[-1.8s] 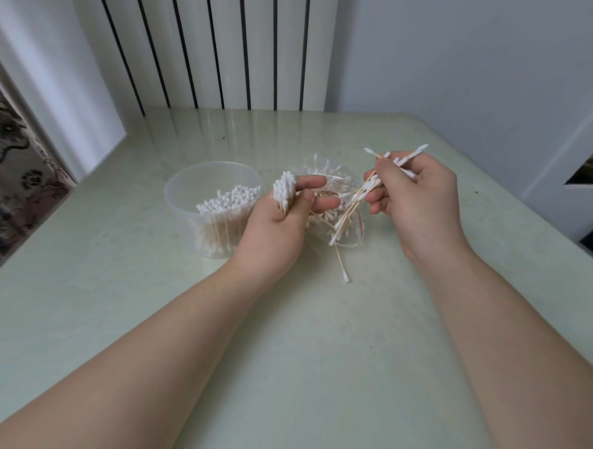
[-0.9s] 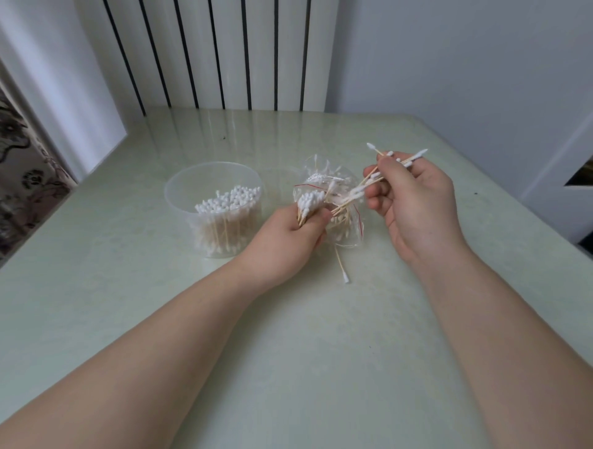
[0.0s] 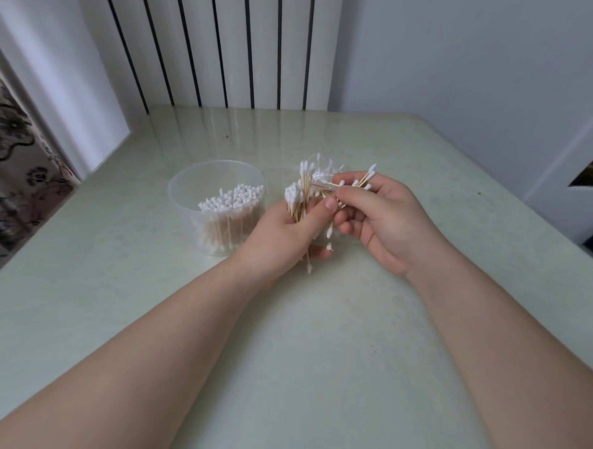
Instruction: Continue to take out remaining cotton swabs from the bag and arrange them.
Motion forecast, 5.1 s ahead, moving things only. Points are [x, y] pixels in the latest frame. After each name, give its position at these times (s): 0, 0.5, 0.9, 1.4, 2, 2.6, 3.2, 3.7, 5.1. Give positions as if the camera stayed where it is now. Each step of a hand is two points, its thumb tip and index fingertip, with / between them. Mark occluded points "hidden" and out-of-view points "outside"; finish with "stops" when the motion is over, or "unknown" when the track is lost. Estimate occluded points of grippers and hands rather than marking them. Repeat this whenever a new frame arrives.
large bundle of cotton swabs: [299, 199] [297, 201] [298, 200] [302, 200] [313, 206] [313, 208] [312, 212] [299, 204] [297, 203]
small bunch of cotton swabs: [354, 192] [356, 203] [353, 201] [340, 214] hidden hidden hidden hidden hidden
left hand: [334, 199]/[346, 208] [320, 218]/[310, 220] [315, 201]/[317, 230] [324, 198]/[344, 210] [335, 212]/[333, 231] [334, 212]/[339, 229] [338, 212]/[332, 235] [325, 199]/[326, 222] [328, 201]/[328, 213]
right hand: [334, 192]/[334, 181] [353, 183]/[350, 182] [357, 187]/[357, 179] [335, 202]/[332, 193] [338, 193]/[330, 171] [339, 212]/[324, 178] [332, 208]/[312, 189] [299, 286]/[311, 168] [306, 256]/[313, 174]

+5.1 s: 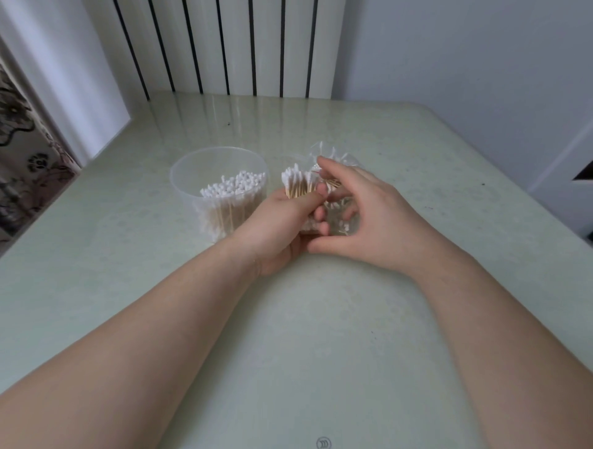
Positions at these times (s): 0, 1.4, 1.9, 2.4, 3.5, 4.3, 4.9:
left hand: [330, 188]/[330, 201] [319, 185]/[325, 191] [314, 181]/[325, 186] [329, 191]/[340, 193] [315, 172]/[322, 196] [337, 202]/[331, 215] [321, 178]/[339, 194]
right hand: [308, 243]/[316, 161] [362, 194]/[350, 189] [362, 188]/[358, 176] [358, 191]/[354, 180] [365, 184]/[361, 173] [345, 187]/[343, 179] [345, 203]/[345, 193]

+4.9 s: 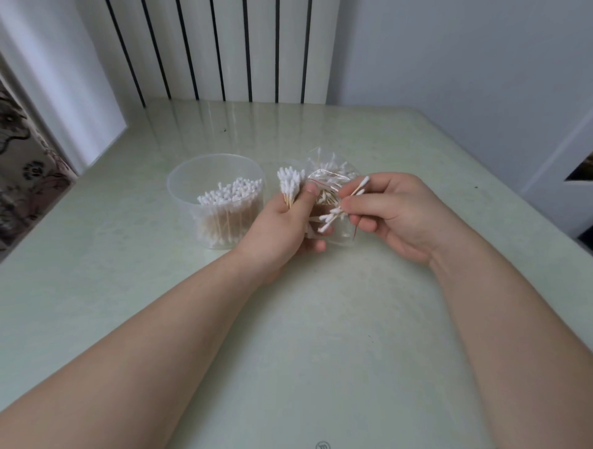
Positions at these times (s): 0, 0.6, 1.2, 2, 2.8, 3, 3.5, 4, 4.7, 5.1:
large bundle of cotton swabs: [291, 192] [306, 200] [298, 196] [285, 190] [296, 194] [289, 190] [292, 193] [295, 195] [288, 192] [287, 194]
small bunch of cotton swabs: hidden hidden hidden hidden hidden hidden hidden [346, 205] [360, 167] [349, 177]
left hand: [317, 184]/[334, 200] [330, 213]/[337, 209] [322, 194]/[320, 213] [312, 182]/[310, 205] [323, 190]/[324, 210] [313, 183]/[321, 199] [316, 187]/[322, 202] [317, 189]/[330, 201] [310, 185]/[319, 194] [318, 202]/[316, 203]
right hand: [341, 208]/[340, 198] [346, 181]/[347, 172] [345, 195]/[324, 177] [333, 225]/[331, 230] [327, 214]/[323, 215] [353, 203]/[342, 198] [338, 216]/[335, 208] [346, 205]/[341, 206] [367, 173]/[364, 166] [353, 186]/[351, 182]

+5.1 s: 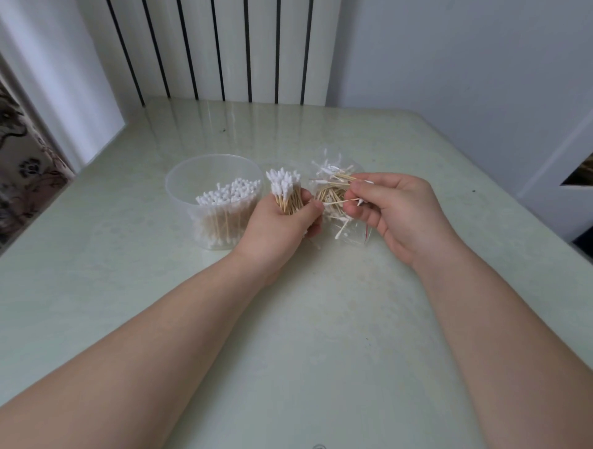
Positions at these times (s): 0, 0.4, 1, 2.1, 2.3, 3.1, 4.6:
small bunch of cotton swabs: [348, 180] [339, 189] [338, 185] [333, 182] [326, 192] [332, 213] hidden
left hand: [317, 203]/[315, 205] [313, 205]/[304, 197] [322, 209]/[308, 201] [323, 186]/[324, 197] [317, 188]/[319, 198] [313, 183]/[324, 202] [316, 188]/[312, 200]
right hand: [352, 188]/[350, 184] [343, 199]/[342, 188] [342, 197]/[344, 182] [335, 190]/[324, 190] [327, 198]/[323, 206] [344, 213]/[324, 198] [337, 198]/[341, 207]

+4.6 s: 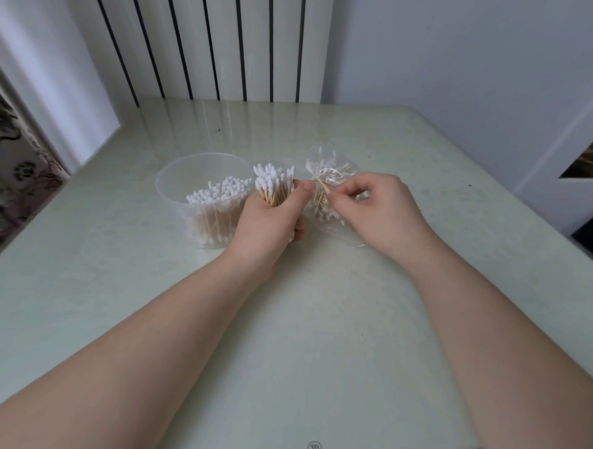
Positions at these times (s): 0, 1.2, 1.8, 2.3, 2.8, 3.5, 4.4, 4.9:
large bundle of cotton swabs: [275, 191] [287, 193] [285, 193] [277, 191] [297, 198] [286, 194] [292, 196] [282, 193]
small bunch of cotton swabs: hidden [342, 198] [347, 187] [346, 183] [343, 192] [355, 184] [338, 183] hidden
left hand: [309, 186]/[305, 197] [312, 193]/[323, 204] [312, 189]/[322, 191] [304, 188]/[311, 190] [319, 203]/[325, 208] [314, 193]/[319, 208] [319, 195]/[318, 214] [314, 191]/[310, 206]
right hand: [331, 195]/[335, 204] [333, 200]/[331, 194] [355, 187]/[341, 176] [356, 187]/[351, 177] [342, 187]/[343, 177] [362, 174]/[365, 163] [350, 175]/[355, 165] [318, 210]/[318, 190]

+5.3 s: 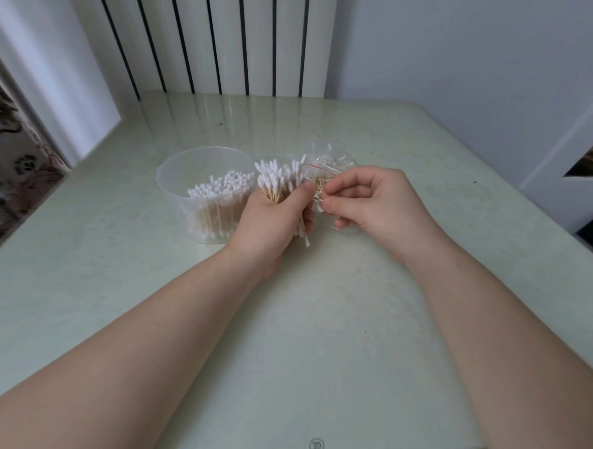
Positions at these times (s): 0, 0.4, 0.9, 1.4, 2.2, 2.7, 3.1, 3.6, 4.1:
large bundle of cotton swabs: [281, 187] [281, 187] [283, 187] [295, 191] [303, 194] [285, 188] [289, 188] [292, 189] [279, 186]
left hand: [311, 186]/[312, 198] [315, 183]/[311, 196] [312, 189]/[320, 194] [326, 197]/[334, 192] [333, 208]/[340, 208] [315, 188]/[315, 195] [319, 192]/[318, 200] [323, 193]/[336, 197] [311, 186]/[317, 186]
right hand: [325, 204]/[327, 192] [328, 191]/[335, 176] [306, 238]/[308, 162] [310, 238]/[311, 176] [303, 236]/[304, 162] [340, 203]/[331, 191] [322, 199]/[321, 174] [346, 189]/[337, 189] [347, 192]/[342, 192]

